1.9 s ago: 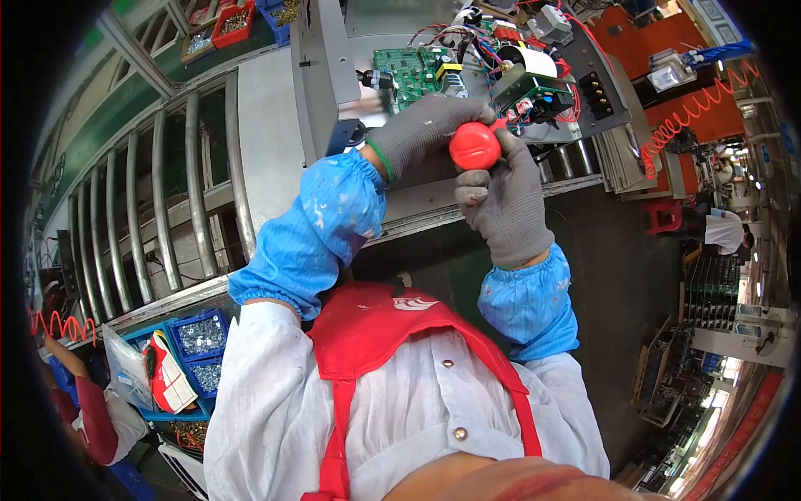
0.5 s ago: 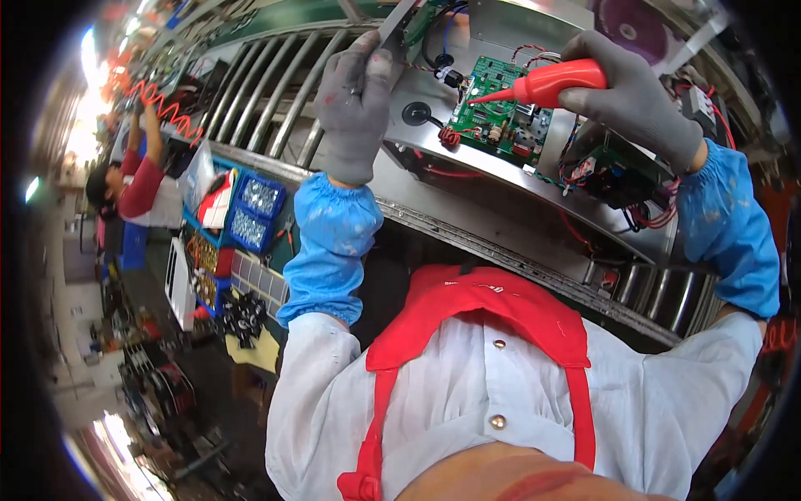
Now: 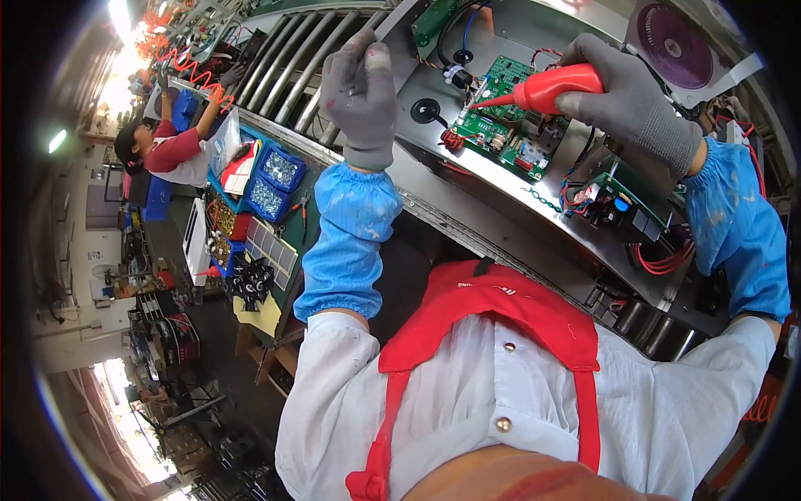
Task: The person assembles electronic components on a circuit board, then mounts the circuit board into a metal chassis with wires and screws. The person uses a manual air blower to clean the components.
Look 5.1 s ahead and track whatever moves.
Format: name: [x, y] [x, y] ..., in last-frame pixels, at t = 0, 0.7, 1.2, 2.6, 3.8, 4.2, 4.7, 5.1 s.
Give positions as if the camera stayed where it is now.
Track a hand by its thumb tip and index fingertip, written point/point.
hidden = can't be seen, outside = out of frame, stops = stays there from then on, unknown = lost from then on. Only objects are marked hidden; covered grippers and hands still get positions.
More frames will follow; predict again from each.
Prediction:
red squeeze bottle with nozzle: [546, 91] [547, 90] [545, 86] [543, 93] [659, 71] [629, 98] stops
metal chassis with circuit boards: [551, 150] [553, 150] [554, 151] [554, 153] [568, 144] stops
right hand: [564, 100]/[566, 65] [566, 99]/[569, 66] [564, 93]/[569, 64] [555, 104]/[564, 69] [678, 86]/[669, 47] [641, 112]/[641, 74] stops

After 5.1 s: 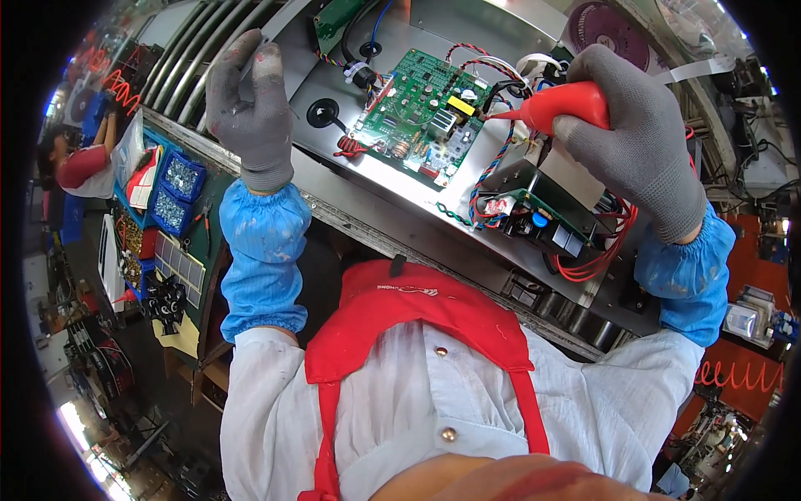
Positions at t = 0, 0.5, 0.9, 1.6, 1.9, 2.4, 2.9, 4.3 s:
red squeeze bottle with nozzle: [557, 108] [557, 104] [560, 104] [559, 104] [551, 114] [538, 117] [557, 105] [577, 91]
right hand: [571, 119]/[577, 83] [571, 117]/[579, 79] [573, 116]/[582, 80] [565, 115]/[579, 83] [559, 130]/[573, 98] [551, 137]/[553, 101] [560, 117]/[572, 80] [587, 95]/[600, 68]

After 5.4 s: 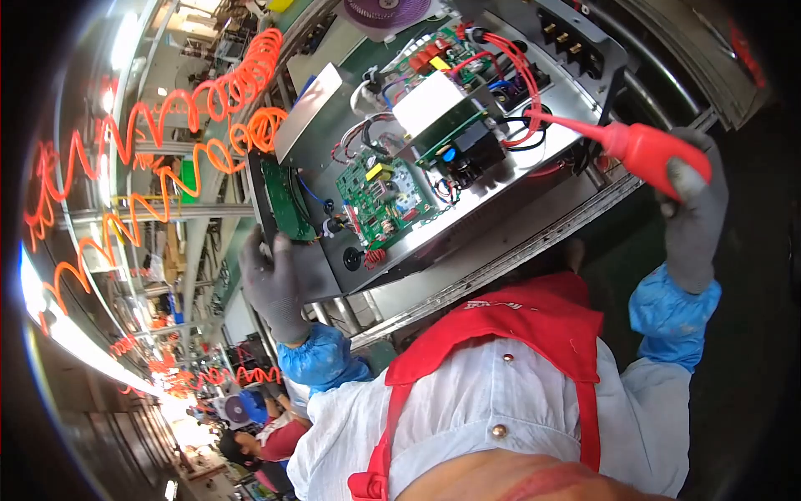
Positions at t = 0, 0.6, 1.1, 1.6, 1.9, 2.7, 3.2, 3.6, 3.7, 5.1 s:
red squeeze bottle with nozzle: [645, 152] [610, 150] [601, 142] [598, 138] [596, 133] [541, 255] [480, 329] [484, 364] stops
metal chassis with circuit boards: [425, 157] [398, 168] [399, 169] [397, 168] [400, 166] [415, 150] [430, 152] stops
left hand: [274, 239]/[255, 232] [264, 240]/[249, 241] [264, 242]/[250, 244] [263, 244]/[251, 245] [264, 241]/[251, 243] [267, 247]/[262, 250] [502, 343]/[495, 309] [501, 371]/[503, 354] [501, 375]/[505, 359] [490, 374]/[502, 357]
right hand: [681, 156]/[671, 131] [626, 161]/[632, 130] [613, 150]/[620, 118] [611, 147]/[615, 115] [609, 139]/[613, 111] [563, 230]/[544, 259] [493, 306]/[490, 334] [496, 346]/[491, 363] [497, 350]/[492, 368] [495, 351]/[491, 361]

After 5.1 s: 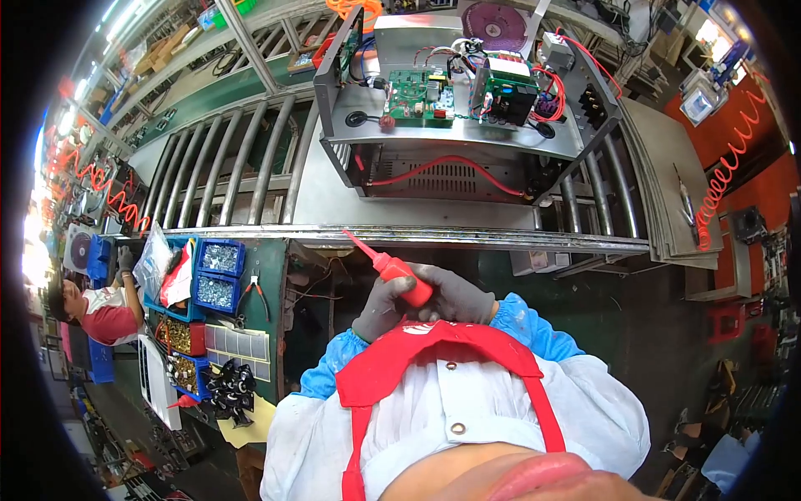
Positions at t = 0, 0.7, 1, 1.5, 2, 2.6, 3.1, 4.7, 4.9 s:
left hand: [409, 283]/[421, 280] [414, 293]/[419, 279] [411, 290]/[413, 276] [413, 288]/[410, 278] [410, 289]/[405, 279] [409, 291]/[404, 281] [423, 300]/[417, 291] [405, 283]/[407, 272] [402, 281]/[404, 270]
right hand: [423, 265]/[407, 281] [537, 123]/[546, 117] [530, 120]/[537, 112] [539, 112]/[546, 107] [541, 110]/[546, 105] [541, 112]/[548, 108] [541, 111]/[546, 108] [542, 106]/[548, 110] [544, 110]/[550, 114]

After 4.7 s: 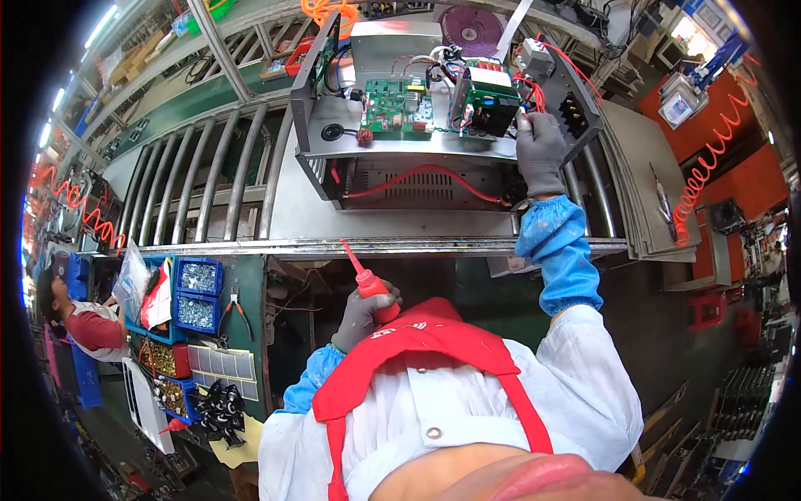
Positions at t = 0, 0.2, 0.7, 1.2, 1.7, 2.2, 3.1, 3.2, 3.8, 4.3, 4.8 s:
red squeeze bottle with nozzle: [374, 293] [372, 289] [373, 286] [384, 284] [467, 233] [573, 188] [570, 154] [570, 154] [569, 151] [573, 145] [575, 152]
metal chassis with circuit boards: [444, 119] [444, 119] [444, 119] [444, 119] [444, 119] [402, 127] [388, 133] stops
left hand: [388, 301]/[389, 289] [385, 298]/[386, 286] [386, 295]/[387, 283] [396, 294]/[399, 281] [474, 252]/[473, 225] [307, 62]/[276, 58] [298, 74]/[261, 73] stops
right hand: [522, 117]/[529, 121] [524, 121]/[531, 124] [521, 118]/[527, 120] [522, 124]/[532, 116] [494, 242]/[475, 229] [581, 200]/[587, 187] [573, 165]/[582, 151] [573, 165]/[581, 151] [572, 160]/[580, 148] [577, 152]/[581, 142] [581, 162]/[582, 152]

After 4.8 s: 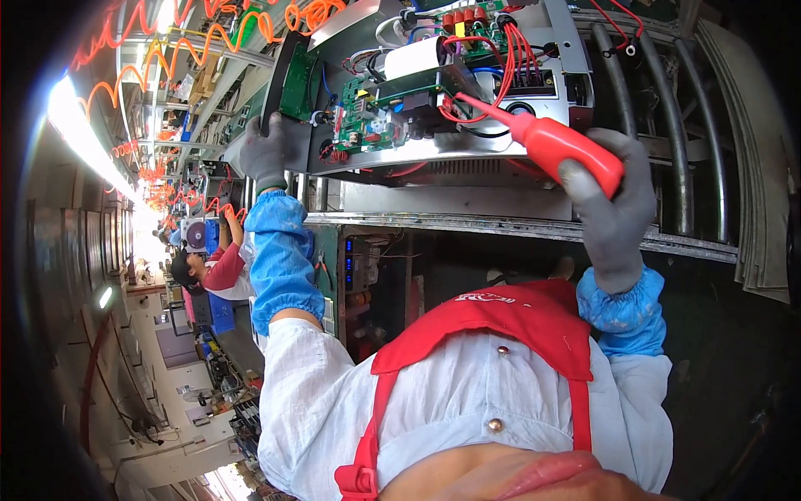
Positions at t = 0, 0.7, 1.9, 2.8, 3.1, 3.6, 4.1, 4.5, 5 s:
red squeeze bottle with nozzle: [559, 149] [553, 168] [610, 185] [477, 67] [482, 70] [482, 74] outside outside outside
metal chassis with circuit boards: [417, 109] [405, 103] [419, 103] [421, 99] [424, 98] [424, 96] [425, 93] [422, 91] [416, 106]
left hand: [277, 114]/[257, 120] [274, 113]/[252, 117] [274, 114]/[256, 118] [272, 118]/[261, 118] [278, 116]/[263, 116] [279, 116]/[263, 118] [276, 115]/[262, 117] [276, 137]/[265, 136] [277, 50]/[272, 56]
right hand: [565, 171]/[584, 143] [560, 180]/[580, 157] [615, 213]/[651, 167] [480, 78]/[479, 48] [486, 79]/[487, 51] [492, 89]/[485, 58] outside outside outside

